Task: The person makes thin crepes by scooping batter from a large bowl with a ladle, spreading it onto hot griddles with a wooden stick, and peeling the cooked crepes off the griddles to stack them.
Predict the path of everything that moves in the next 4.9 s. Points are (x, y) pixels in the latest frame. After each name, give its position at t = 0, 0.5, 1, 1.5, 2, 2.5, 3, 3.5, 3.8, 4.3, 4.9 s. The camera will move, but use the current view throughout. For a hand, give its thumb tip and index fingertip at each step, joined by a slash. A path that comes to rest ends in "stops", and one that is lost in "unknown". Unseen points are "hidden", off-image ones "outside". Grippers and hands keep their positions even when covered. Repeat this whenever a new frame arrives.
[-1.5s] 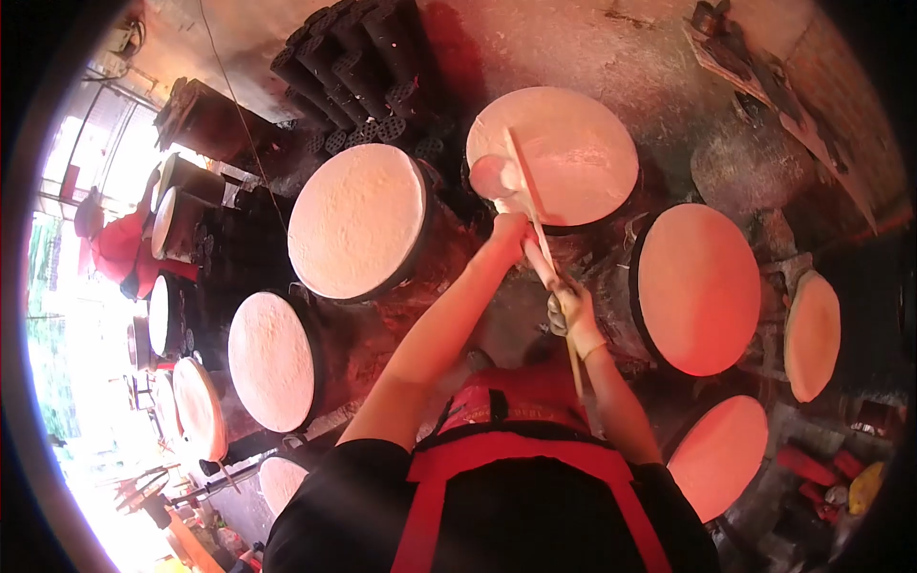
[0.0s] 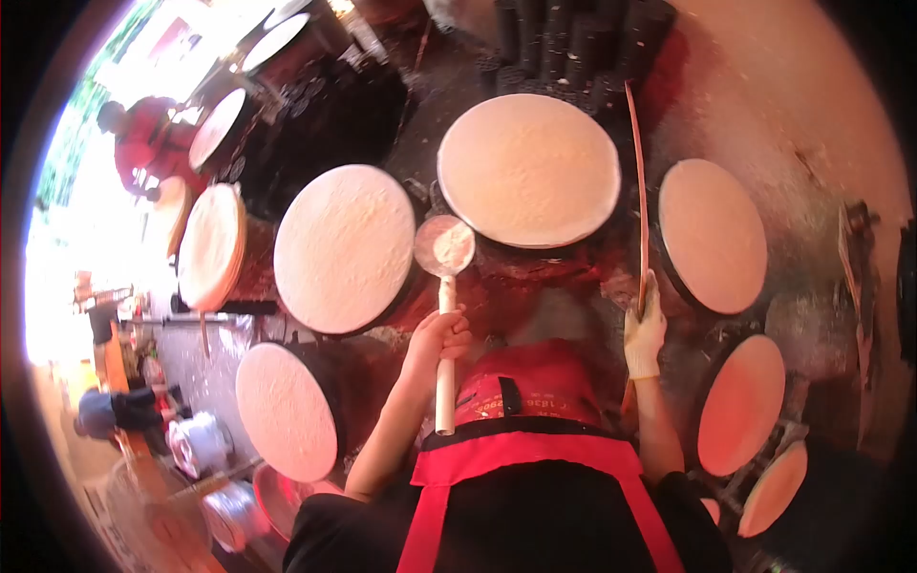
metal ladle with white handle: (447, 286) (359, 330) (348, 316) (347, 307) (362, 303) (371, 278) (391, 248) (397, 238) (405, 237) (424, 174) (473, 113)
long flat wooden stick: (642, 244) (426, 214) (631, 20) (409, 132) (420, 209) (651, 176) (637, 172) (638, 157) (637, 153) (647, 159) (555, 151)
thin round crepe with torn edge: (529, 169) (527, 166) (597, 94) (533, 156) (527, 164) stops
left hand: (458, 312)/(461, 306) (375, 346)/(379, 336) (359, 338)/(364, 323) (363, 329)/(368, 315) (377, 327)/(383, 315) (382, 302)/(390, 291) (400, 271)/(408, 262) (408, 264)/(418, 255) (417, 261)/(424, 252) (438, 195)/(440, 197) (480, 130)/(471, 127)
right hand: (635, 299)/(647, 274) (477, 230)/(479, 200) (617, 66)/(605, 58) (486, 148)/(486, 149) (476, 211)/(480, 201) (626, 205)/(631, 212) (611, 199)/(616, 206) (618, 178)/(624, 184) (616, 179)/(623, 182) (641, 181)/(647, 174) (566, 174)/(561, 151)

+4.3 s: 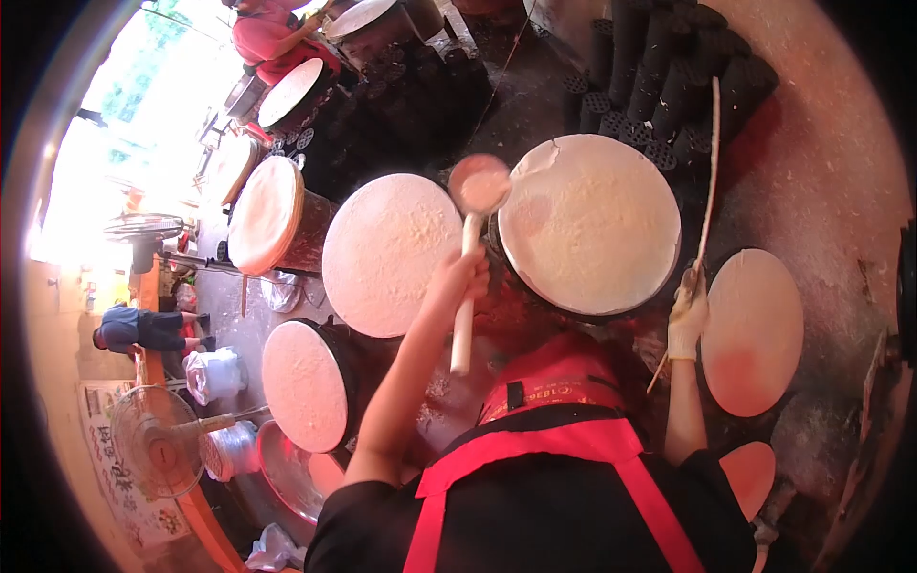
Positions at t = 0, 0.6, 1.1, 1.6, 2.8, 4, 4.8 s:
metal ladle with white handle: (473, 226) (540, 157) (520, 185) (490, 222) (438, 284) (428, 323) (583, 522)
long flat wooden stick: (702, 246) (613, 216) (589, 237) (553, 259) (562, 270) (571, 286) (630, 555)
left hand: (482, 251)/(483, 253) (542, 177)/(534, 172) (532, 204)/(525, 202) (506, 232)/(506, 236) (443, 299)/(454, 297) (432, 342)/(440, 338) (570, 518)/(575, 526)
right hand: (689, 270)/(699, 261) (618, 243)/(619, 217) (592, 265)/(596, 243) (568, 301)/(569, 278) (586, 306)/(583, 284) (574, 308)/(578, 284) (589, 572)/outside

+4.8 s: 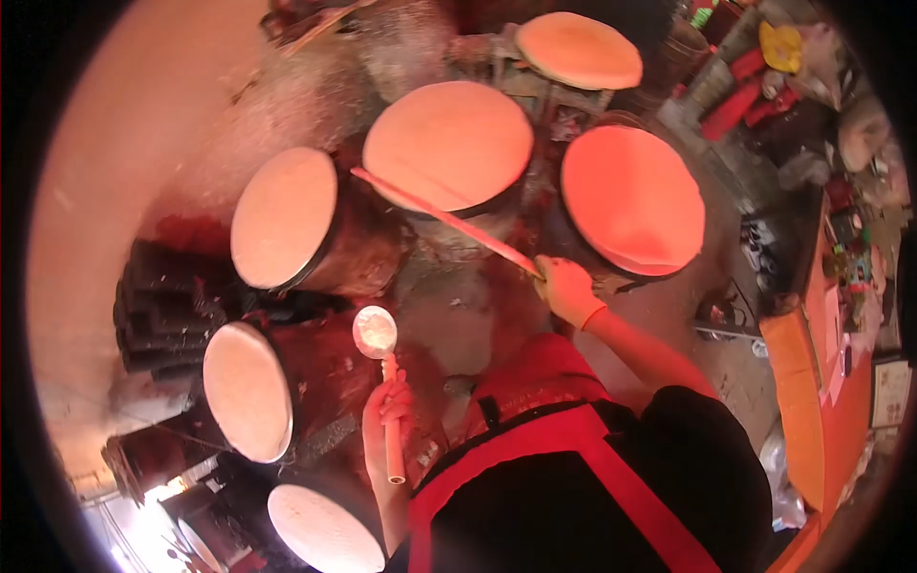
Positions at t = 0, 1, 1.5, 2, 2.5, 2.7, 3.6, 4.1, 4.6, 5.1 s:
metal ladle with white handle: (388, 365) (512, 225) (519, 230) (464, 130) (450, 130) (506, 205) (657, 548) (620, 561) (655, 559) outside
long flat wooden stick: (487, 241) (631, 157) (655, 157) (697, 12) (641, 59) (647, 65) (614, 561) (621, 568) (645, 552) outside
thin round crepe: (632, 198) (658, 175) (658, 151) (617, 9) (581, 47) stops
left hand: (387, 382)/(394, 373) (511, 241)/(520, 228) (515, 246)/(527, 228) (464, 144)/(475, 136) (453, 143)/(462, 137) (518, 227)/(524, 214) (660, 544)/(655, 548) (627, 555)/(625, 558) (658, 552)/(664, 550) outside
right hand: (535, 278)/(542, 269) (681, 184)/(675, 175) (693, 166)/(694, 165) outside (631, 58)/(628, 62) (628, 74)/(626, 73) (617, 564)/(611, 560) (624, 572)/(618, 564) (646, 537)/(638, 554) outside

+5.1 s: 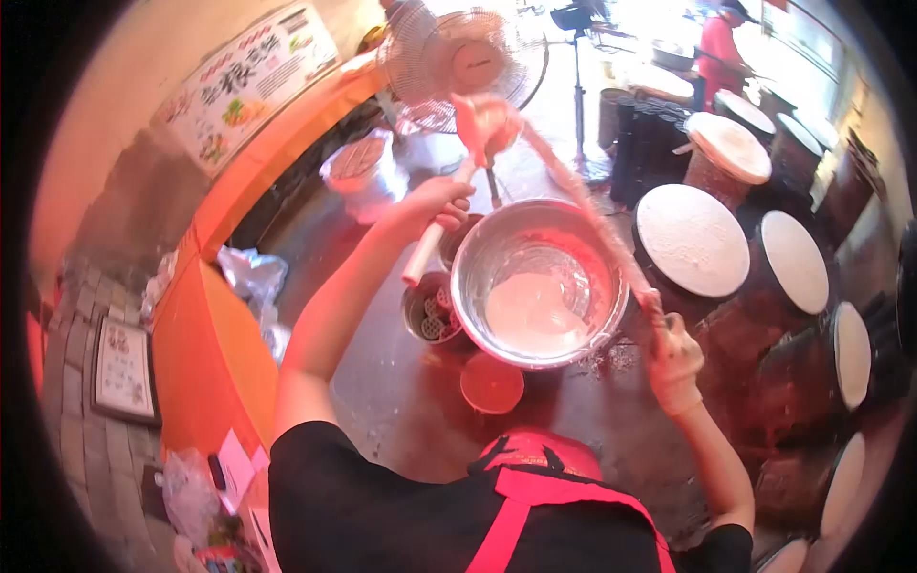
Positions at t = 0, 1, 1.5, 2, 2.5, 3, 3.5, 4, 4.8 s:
metal ladle with white handle: (466, 172) outside outside outside (732, 547) (716, 534) (681, 533) (652, 541) (657, 562)
long flat wooden stick: (623, 258) outside outside outside outside outside outside outside outside
left hand: (472, 185)/(464, 188) outside outside outside (713, 552)/(711, 547) (698, 541)/(695, 537) (662, 543)/(660, 539) (632, 550)/(631, 547) (629, 571)/(631, 565)
right hand: (662, 332)/(654, 292) outside outside outside outside outside outside outside outside

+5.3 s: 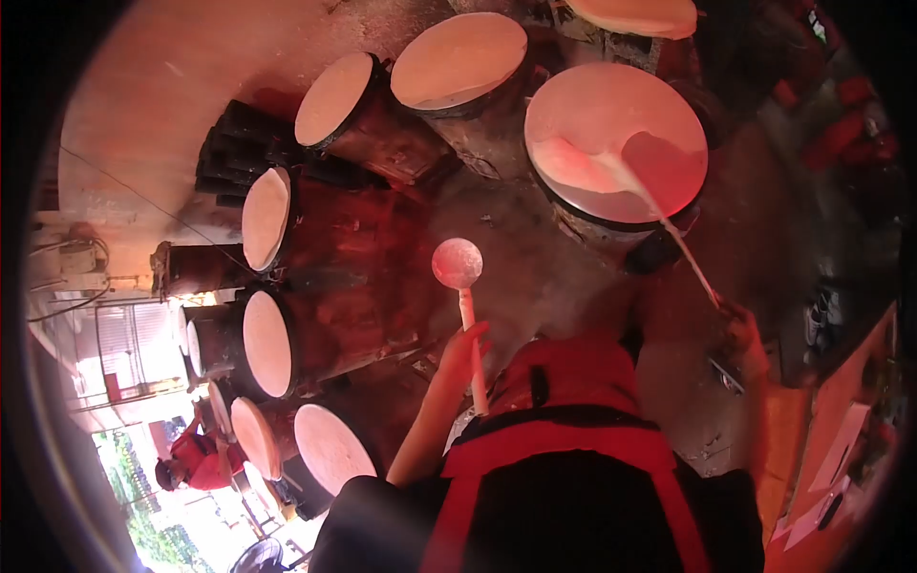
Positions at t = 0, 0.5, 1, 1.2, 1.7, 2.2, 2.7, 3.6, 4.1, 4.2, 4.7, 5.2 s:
metal ladle with white handle: (466, 304) (393, 381) (414, 362) (438, 352) (514, 323) (580, 291) (578, 297) (608, 193) (480, 270) (444, 285) (342, 227) (309, 157)
long flat wooden stick: (673, 233) (502, 173) (596, 243) (558, 246) (646, 251) (670, 190) (696, 224) (656, 234) (677, 264) (604, 270) (404, 114) (416, 34)
left hand: (483, 325)/(479, 326) (407, 395)/(412, 393) (431, 384)/(432, 380) (452, 375)/(455, 368) (534, 348)/(529, 338) (599, 330)/(600, 329) (591, 319)/(585, 325) (622, 216)/(622, 213) (487, 281)/(484, 287) (451, 297)/(447, 303) (349, 237)/(348, 242) (313, 162)/(314, 163)
right hand: (719, 311)/(712, 293) (498, 171)/(505, 165) (590, 249)/(590, 238) (571, 260)/(569, 255) (666, 280)/(661, 284) (691, 218)/(686, 196) (689, 244)/(693, 229) (668, 263)/(663, 251) (664, 282)/(674, 265) (611, 302)/(621, 279) (448, 110)/(435, 91) (427, 28)/(432, 30)

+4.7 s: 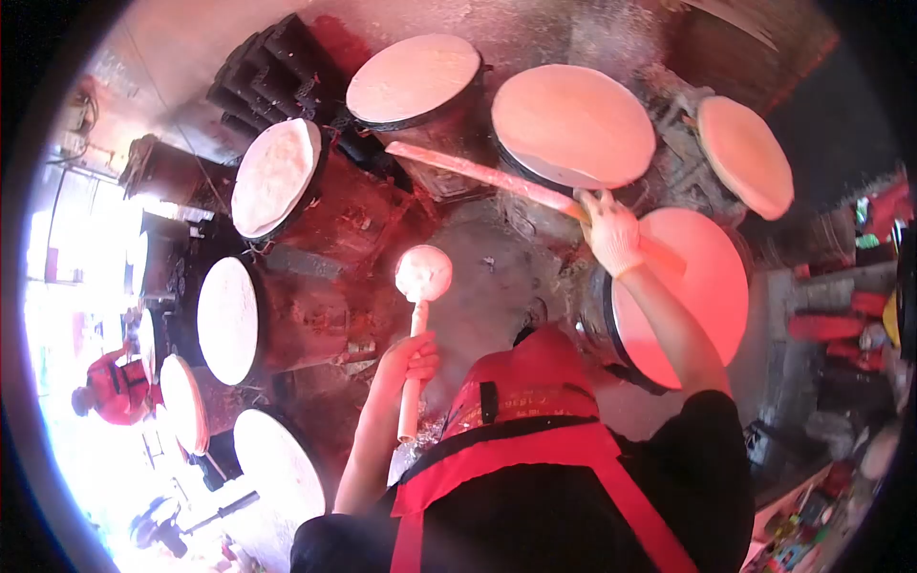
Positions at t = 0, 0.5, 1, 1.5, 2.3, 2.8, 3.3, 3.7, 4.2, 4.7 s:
metal ladle with white handle: (420, 315) (394, 180) (469, 49) (589, 53) (612, 84) (502, 60) (404, 118) (410, 148) (417, 176) (426, 187)
long flat wooden stick: (533, 192) (576, 88) (815, 116) (782, 208) (624, 202) (589, 173) (586, 140) (560, 120) (579, 127) (604, 132)
thin round crepe: (573, 126) (562, 109) (749, 78) (745, 155) stops
left hand: (425, 333)/(423, 341) (399, 193)/(401, 196) (461, 62)/(472, 63) (580, 60)/(591, 69) (587, 83)/(593, 81) (497, 75)/(494, 82) (412, 135)/(409, 140) (419, 163)/(422, 167) (430, 186)/(437, 189) (446, 197)/(450, 199)
right hand: (584, 221)/(585, 192) (594, 92)/(595, 96) (801, 104)/(804, 111) (772, 195)/(771, 196) (597, 227)/(621, 212) (573, 174)/(591, 175) (569, 153)/(582, 150) (558, 126)/(562, 123) (584, 142)/(583, 132) (626, 150)/(616, 140)

